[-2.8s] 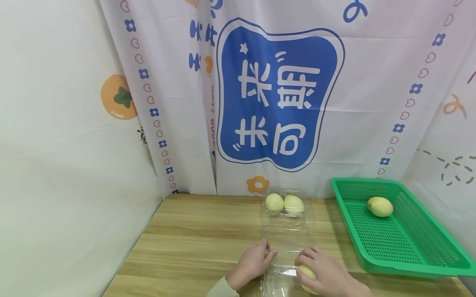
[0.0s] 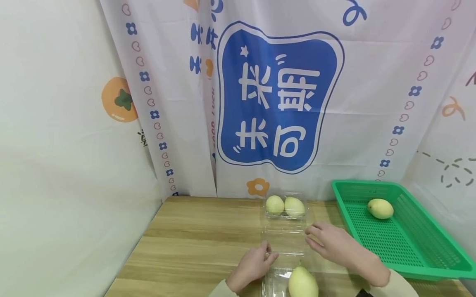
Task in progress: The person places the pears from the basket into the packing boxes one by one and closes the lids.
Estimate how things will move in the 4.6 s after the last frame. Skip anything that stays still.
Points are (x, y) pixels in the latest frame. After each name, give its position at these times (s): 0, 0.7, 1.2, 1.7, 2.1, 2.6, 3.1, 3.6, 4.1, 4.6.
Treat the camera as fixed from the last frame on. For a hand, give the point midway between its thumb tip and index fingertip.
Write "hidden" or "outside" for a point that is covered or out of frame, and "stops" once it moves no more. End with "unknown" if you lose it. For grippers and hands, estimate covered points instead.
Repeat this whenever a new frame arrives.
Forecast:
right hand: (299, 238) (313, 214) (325, 198) (330, 190) (335, 189) (341, 190) (352, 197) (356, 194) (362, 197) (365, 198)

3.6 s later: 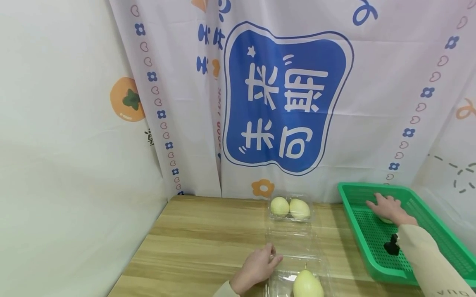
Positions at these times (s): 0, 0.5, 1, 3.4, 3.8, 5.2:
yellow pear: (388, 217) (388, 216) (389, 215) (390, 219) hidden (369, 203)
right hand: (364, 197) (369, 201) (373, 201) (372, 209) unknown

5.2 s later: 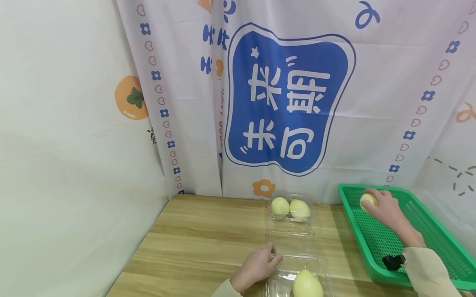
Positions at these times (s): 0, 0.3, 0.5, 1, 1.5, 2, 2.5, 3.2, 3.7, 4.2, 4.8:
yellow pear: (370, 202) (363, 199) (358, 199) (347, 209) (330, 225) (306, 250) (298, 259) (289, 270) (284, 278) stops
right hand: (355, 195) (350, 192) (345, 192) (332, 204) (313, 224) (290, 249) (280, 259) (269, 271) (265, 281) (266, 283) (265, 280)

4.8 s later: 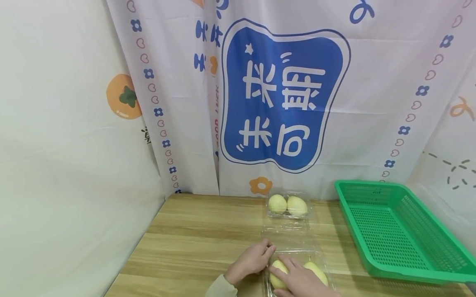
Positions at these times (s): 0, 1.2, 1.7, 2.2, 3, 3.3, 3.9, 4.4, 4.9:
left hand: (268, 248) (268, 248) (262, 239) (261, 241) (263, 243) (263, 244) (263, 244) (261, 240) (260, 236)
right hand: (262, 278) (296, 242) (308, 239) (308, 242) (309, 248) (308, 249) (308, 248) (307, 244) (307, 242)

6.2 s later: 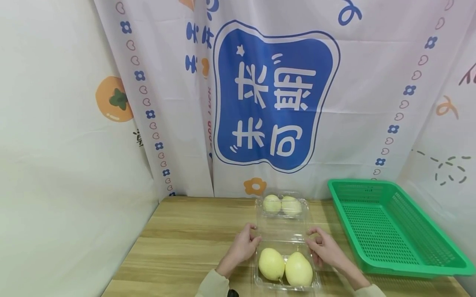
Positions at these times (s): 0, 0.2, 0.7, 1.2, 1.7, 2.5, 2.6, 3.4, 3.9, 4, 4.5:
clear plastic clamshell box: (284, 245) (284, 245) (285, 248) (285, 249) (286, 252) (286, 258) (286, 260) stops
left hand: (253, 233) (252, 233) (251, 229) (250, 226) (252, 229) (250, 232) (251, 234) (251, 237) (249, 240) (249, 242) (252, 253)

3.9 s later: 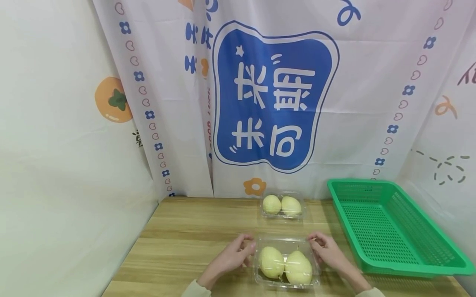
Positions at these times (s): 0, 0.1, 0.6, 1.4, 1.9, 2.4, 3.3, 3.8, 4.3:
yellow pear: (298, 269) (298, 269) (298, 269) (298, 268) (297, 262) (294, 256) stops
yellow pear: (271, 262) (271, 262) (271, 262) (271, 263) (271, 256) (269, 252) stops
clear plastic clamshell box: (286, 262) (285, 261) (285, 263) (285, 262) (284, 256) (282, 252) stops
left hand: (249, 240) (249, 242) (252, 253) (252, 257) (253, 253) (250, 250) stops
right hand: (301, 240) (300, 240) (300, 241) (301, 245) (302, 243) (303, 250) stops

